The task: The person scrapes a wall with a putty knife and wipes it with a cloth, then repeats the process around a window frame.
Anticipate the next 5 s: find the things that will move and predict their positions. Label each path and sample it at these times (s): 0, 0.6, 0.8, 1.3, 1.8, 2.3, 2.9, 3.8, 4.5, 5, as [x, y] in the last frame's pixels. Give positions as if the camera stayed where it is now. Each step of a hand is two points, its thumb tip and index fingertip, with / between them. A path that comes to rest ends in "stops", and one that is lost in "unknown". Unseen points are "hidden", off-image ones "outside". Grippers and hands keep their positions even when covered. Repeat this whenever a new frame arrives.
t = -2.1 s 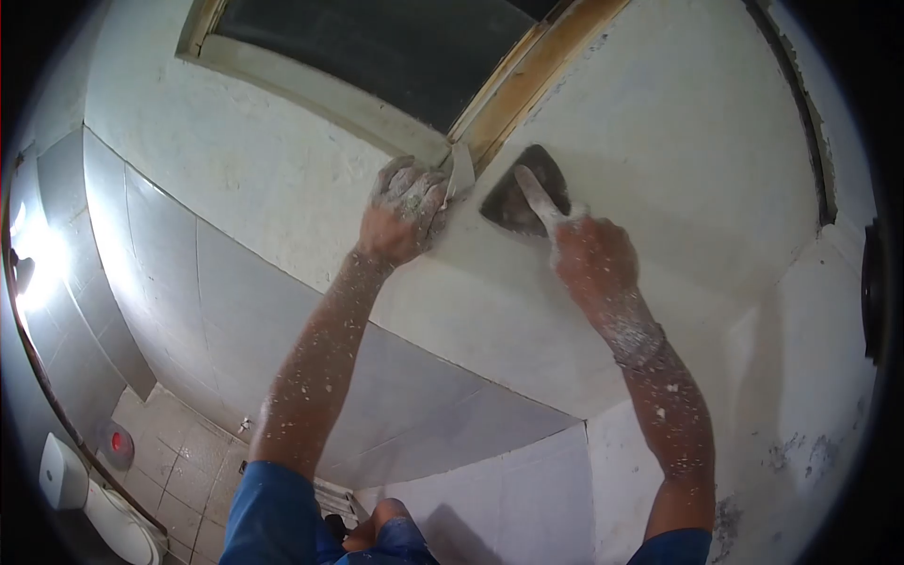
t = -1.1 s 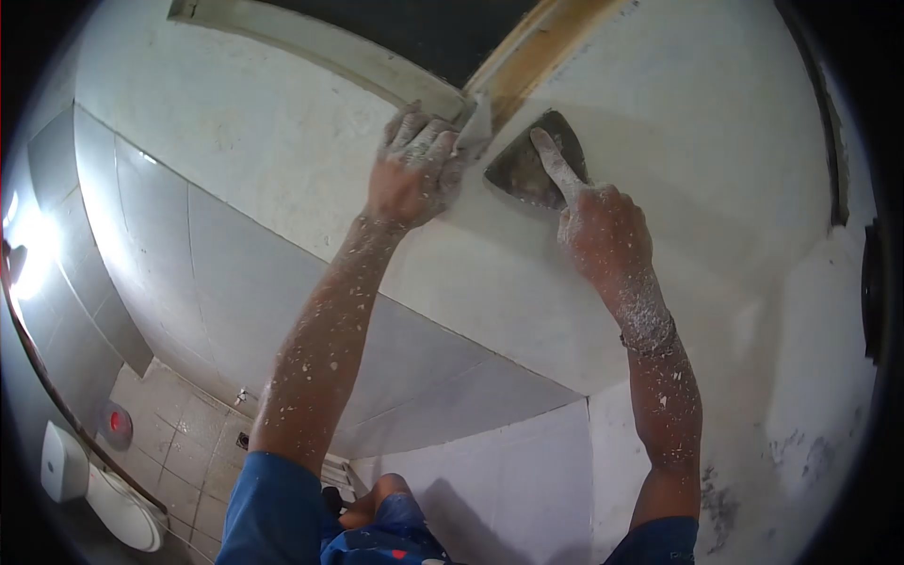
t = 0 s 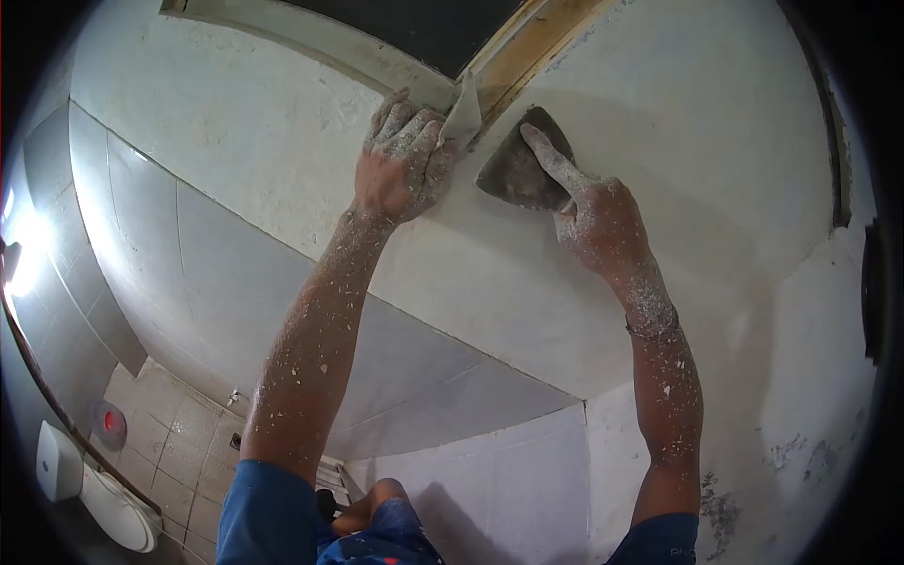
putty knife with dark blade: [538, 171] [606, 120] [603, 108] [564, 161] [536, 142] [523, 170] [565, 127] [526, 188] [541, 158] [531, 183]
right hand: [579, 209]/[550, 151] [605, 139]/[600, 113] [603, 111]/[590, 57] [554, 153]/[546, 103] [528, 139]/[529, 94] [521, 147]/[523, 108] [539, 133]/[540, 92] [504, 179]/[515, 141] [525, 157]/[534, 112] [517, 178]/[524, 131]

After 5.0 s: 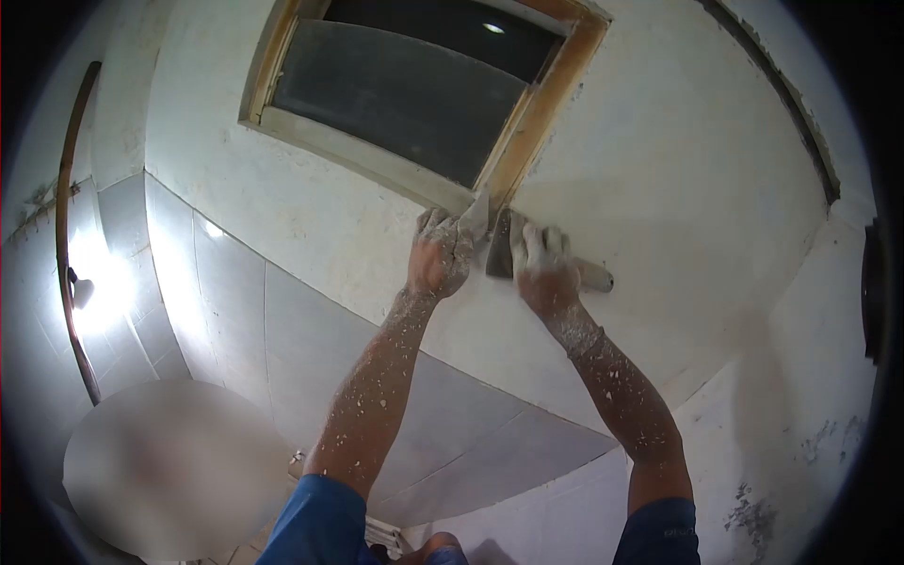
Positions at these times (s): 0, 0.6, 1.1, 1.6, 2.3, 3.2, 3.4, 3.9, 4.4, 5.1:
putty knife with dark blade: [531, 257] [541, 252] [556, 234] [548, 245] [551, 225] [537, 246] [554, 214] [560, 232] [575, 214] [596, 200]
right hand: [521, 255]/[520, 220] [534, 251]/[530, 215] [542, 243]/[531, 210] [529, 242]/[522, 216] [536, 227]/[537, 193] [533, 225]/[532, 194] [546, 210]/[550, 181] [551, 219]/[553, 185] [565, 208]/[560, 170] [580, 200]/[570, 164]

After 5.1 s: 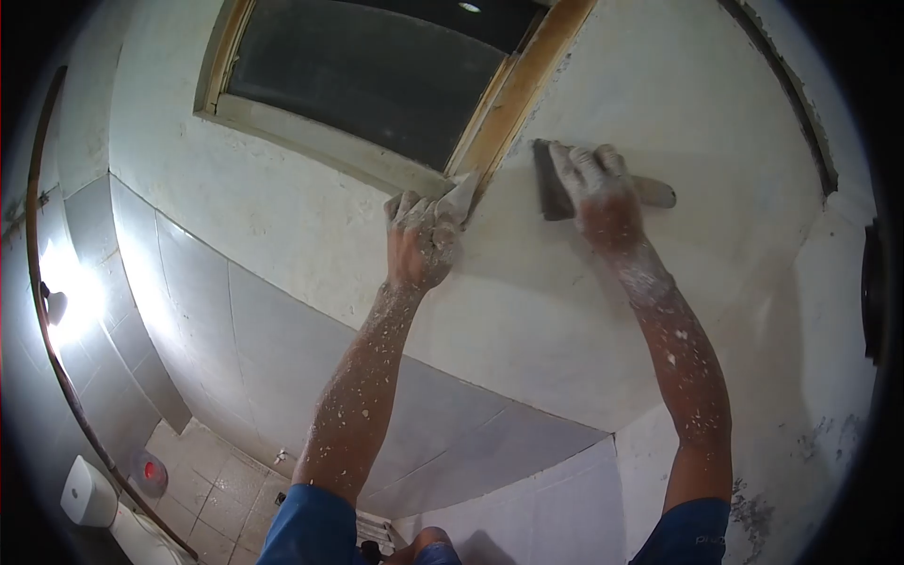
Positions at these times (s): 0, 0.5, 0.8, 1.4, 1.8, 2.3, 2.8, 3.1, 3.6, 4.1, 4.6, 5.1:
putty knife with dark blade: [586, 184] [588, 182] [586, 185] [587, 156] [589, 127] [600, 116] [614, 105] [611, 81] [613, 14] [595, 109] [597, 149] [588, 158]
left hand: [443, 221]/[449, 206] [449, 218]/[452, 206] [447, 212]/[451, 196] [447, 216]/[451, 200] [449, 224]/[454, 207] [446, 219]/[452, 208] [448, 212]/[458, 188] stops
right hand: [568, 184]/[557, 143] [568, 181]/[559, 142] [569, 176]/[558, 133] [568, 161]/[561, 122] [574, 130]/[569, 92] [582, 124]/[573, 77] [593, 97]/[588, 66] [599, 67]/[590, 29] [603, 4]/outside [586, 102]/[574, 65] [565, 149]/[570, 116] [576, 150]/[580, 113]

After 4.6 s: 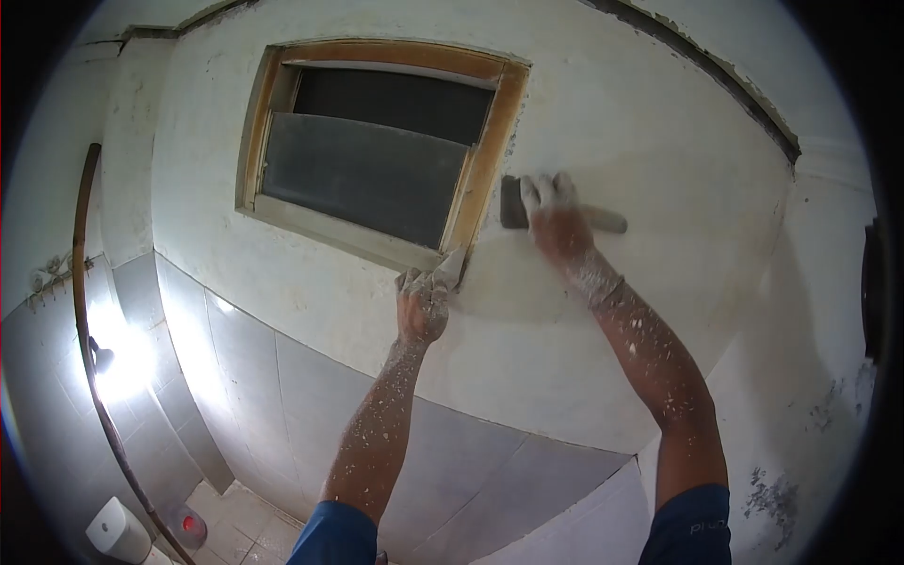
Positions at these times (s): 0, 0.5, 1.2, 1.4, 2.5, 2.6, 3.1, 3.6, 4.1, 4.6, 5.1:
putty knife with dark blade: [547, 209] [542, 217] [547, 211] [544, 191] [534, 220] [537, 218] [538, 211] [580, 342] [584, 352] [574, 354] [573, 353]
gray-white cloth sheet: [448, 270] [447, 273] [448, 270] [448, 270] [450, 270] [450, 270] [451, 271] [426, 153] [473, 290] [444, 316] [373, 238]
left hand: [440, 282]/[446, 265] [441, 283]/[449, 266] [440, 286]/[447, 269] [441, 282]/[447, 267] [440, 283]/[445, 272] [441, 282]/[447, 273] [444, 280]/[448, 265] [434, 186]/[436, 180] [471, 309]/[490, 277] [435, 341]/[453, 328] [363, 260]/[364, 249]
right hand: [521, 215]/[520, 188] [531, 213]/[529, 183] [537, 209]/[532, 180] [536, 191]/[530, 160] [518, 210]/[524, 187] [524, 214]/[530, 193] [522, 204]/[527, 190] [571, 346]/[566, 325] [576, 357]/[573, 345] [569, 363]/[568, 348] [567, 360]/[567, 344]

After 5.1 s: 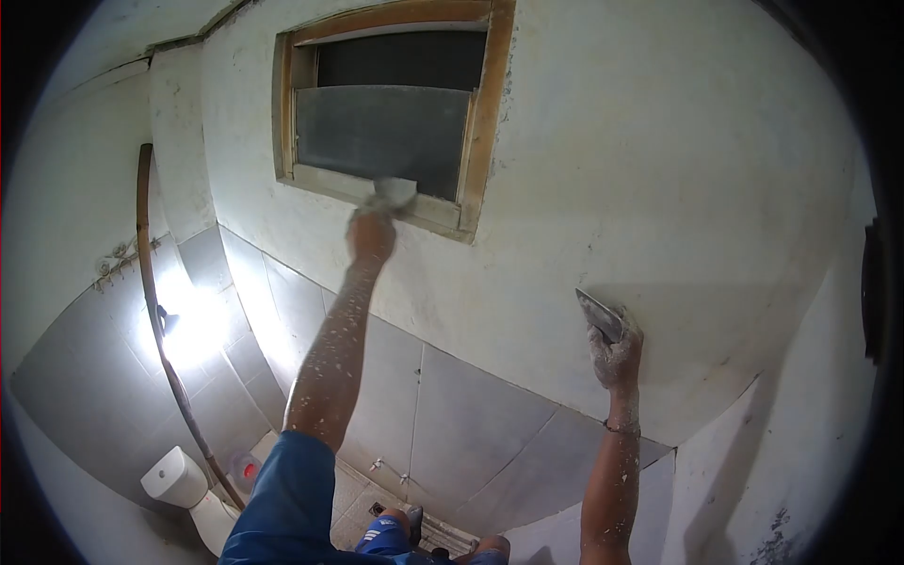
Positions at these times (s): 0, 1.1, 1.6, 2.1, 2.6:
putty knife with dark blade: [602, 321] [603, 322] [529, 481] [535, 546] [539, 539]
gray-white cloth sheet: [393, 195] [351, 441] [343, 459] [367, 434] [521, 147]
left hand: [382, 217]/[385, 206] [369, 412]/[365, 408] [336, 449]/[342, 447] [363, 426]/[363, 420] [509, 179]/[542, 133]
right hand: [594, 329]/[595, 310] [593, 329]/[591, 310] [523, 479]/[518, 476] [529, 545]/[529, 540] [525, 544]/[527, 537]

